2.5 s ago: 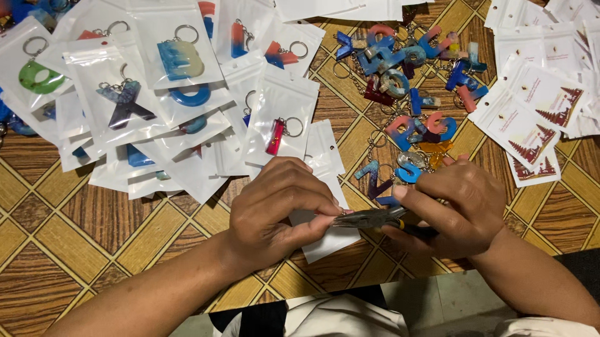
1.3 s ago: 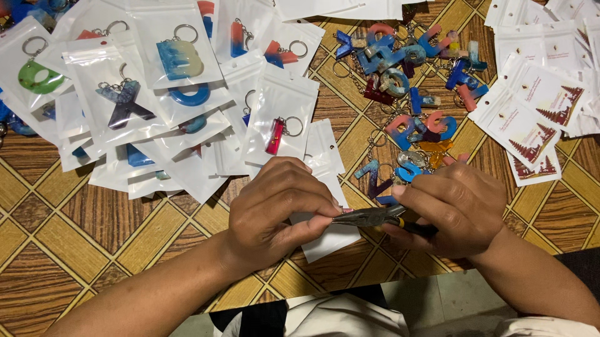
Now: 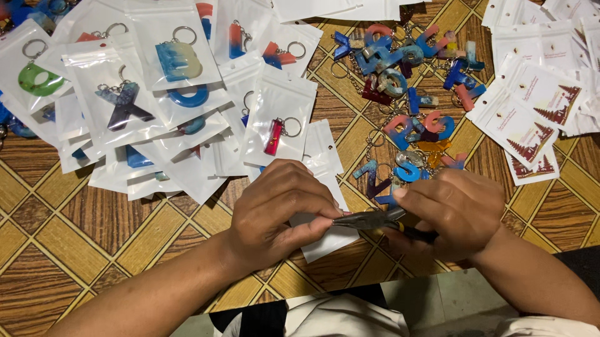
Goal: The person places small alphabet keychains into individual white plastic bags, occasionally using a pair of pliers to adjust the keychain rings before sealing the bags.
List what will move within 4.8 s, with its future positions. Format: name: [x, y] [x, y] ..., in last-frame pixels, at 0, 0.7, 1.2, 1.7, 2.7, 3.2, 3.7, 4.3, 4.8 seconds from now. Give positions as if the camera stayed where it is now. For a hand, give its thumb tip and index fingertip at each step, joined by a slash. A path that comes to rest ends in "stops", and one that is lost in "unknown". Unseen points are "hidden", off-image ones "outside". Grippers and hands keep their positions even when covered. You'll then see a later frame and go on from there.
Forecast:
black and yellow pliers: [387, 221] [387, 223] [388, 223] [381, 204] [467, 135] [475, 141] stops
pink and blue letter N keychain: hidden hidden hidden hidden [301, 167] [298, 170] [261, 173] [354, 115] [346, 98]
white zip bag with clear front: [324, 230] [324, 230] [324, 230] [324, 230] [324, 230] [324, 230] [324, 230] [299, 160] [284, 145]
left hand: [337, 218]/[338, 210] [333, 224]/[338, 213] [335, 225]/[340, 214] [334, 202]/[329, 194] [285, 153]/[282, 152] [299, 158]/[295, 154] [285, 159]/[292, 142] [342, 290]/[384, 280] unknown
right hand: [384, 229]/[398, 192] [383, 230]/[400, 195] [386, 231]/[399, 200] [375, 212]/[388, 180] [459, 142]/[487, 132] [312, 166]/[305, 124] [338, 153]/[323, 150] [321, 134]/[328, 128] [306, 113]/[323, 102]

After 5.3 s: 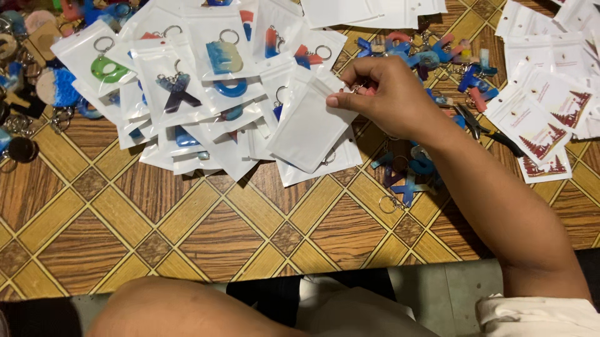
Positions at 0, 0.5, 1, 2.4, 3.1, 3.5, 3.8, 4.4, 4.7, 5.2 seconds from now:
pink and blue letter N keychain: [365, 90] [367, 92] hidden [350, 114] [354, 112] [351, 117] [344, 128] [321, 142] [320, 146] [322, 149]
white zip bag with clear front: [311, 124] [322, 112] [319, 112] [323, 128] [325, 126] [325, 129] [329, 130] [332, 134] [333, 136] [335, 138]
left hand: outside [359, 148]/[318, 73] [340, 134]/[310, 72] [349, 144]/[334, 85] [348, 147]/[335, 83] [349, 149]/[338, 86] [353, 153]/[342, 91] [352, 153]/[346, 97] stops
right hand: [330, 99]/[342, 93] [327, 106]/[340, 101] [327, 89]/[336, 104] [365, 117]/[365, 117] [371, 107]/[379, 84] [367, 113]/[370, 111] [363, 115]/[367, 107] [372, 130]/[343, 129] [362, 142]/[331, 141] [348, 164]/[336, 149]

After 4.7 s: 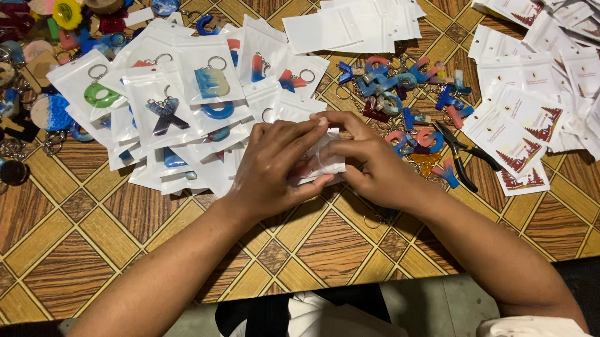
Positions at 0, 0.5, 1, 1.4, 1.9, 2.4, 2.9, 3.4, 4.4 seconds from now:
pink and blue letter N keychain: [302, 168] [304, 172] [305, 165] [319, 172] [308, 188] [317, 180] [321, 178] [326, 186] [316, 193]
white zip bag with clear front: [311, 159] [313, 161] [311, 155] [319, 158] [319, 173] [323, 160] [322, 162] [324, 165] [315, 174]
left hand: [333, 174]/[326, 126] [333, 178]/[325, 126] [308, 148]/[311, 111] [316, 153]/[313, 123] [314, 159]/[320, 135] [319, 158]/[313, 126] [313, 157]/[301, 134] [321, 163]/[308, 135] [318, 148]/[310, 155]
right hand: [342, 163]/[312, 163] [329, 185]/[317, 171] [329, 145]/[328, 148] [335, 145]/[333, 158] [332, 161]/[335, 189] [338, 146]/[339, 146] [337, 141]/[340, 137] [336, 140]/[345, 141] [319, 150]/[320, 148]

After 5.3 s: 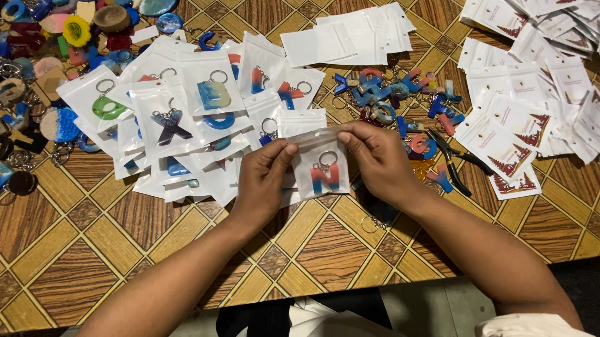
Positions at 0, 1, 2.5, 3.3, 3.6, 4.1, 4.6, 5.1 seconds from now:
pink and blue letter N keychain: [325, 179] [278, 136] stops
white zip bag with clear front: [321, 164] [264, 121] stops
white zip bag with clear front: [317, 45] [317, 45] [294, 150] [311, 172] [312, 173] [300, 189] [292, 191] [313, 154]
dark blue letter keychain: [342, 83] [342, 83] [342, 83] [342, 83] [318, 80] [259, 45] hidden hidden
left hand: [295, 144]/[305, 162] [283, 153]/[279, 132] [249, 126]/[290, 115] [295, 168]/[297, 152] [295, 170]/[299, 155] [280, 174]/[286, 173] [269, 175]/[280, 173] [293, 157]/[294, 137]
right hand: [341, 131]/[326, 140] [332, 71]/[323, 56] [337, 139]/[329, 145] [361, 66]/[357, 66] [328, 91]/[328, 71] [265, 58]/[267, 37] [172, 33]/[166, 4] [325, 86]/[315, 92]

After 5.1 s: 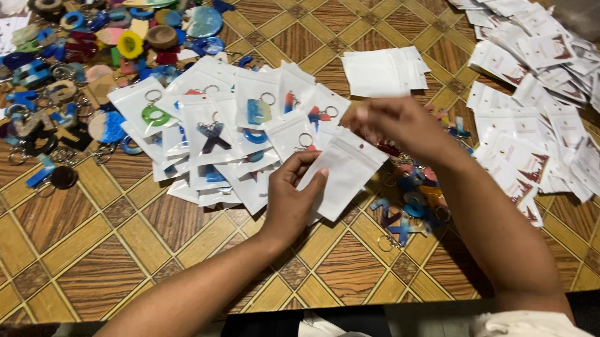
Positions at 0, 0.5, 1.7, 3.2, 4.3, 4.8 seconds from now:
white zip bag with clear front: [343, 172] [342, 181] [349, 206] [353, 209] [364, 219] [361, 211]
light blue gradient letter keychain: [400, 122] [400, 122] [400, 122] [412, 165] [388, 183] [386, 181]
left hand: [324, 174]/[325, 156] [363, 214]/[350, 150] [366, 230]/[363, 180] [369, 234]/[364, 185] [378, 257]/[384, 192] [363, 227]/[378, 187]
right hand: [359, 113]/[348, 118] [366, 195]/[363, 190] [400, 138]/[399, 113] [413, 169]/[423, 149] [392, 186]/[394, 168] [407, 176]/[403, 173]

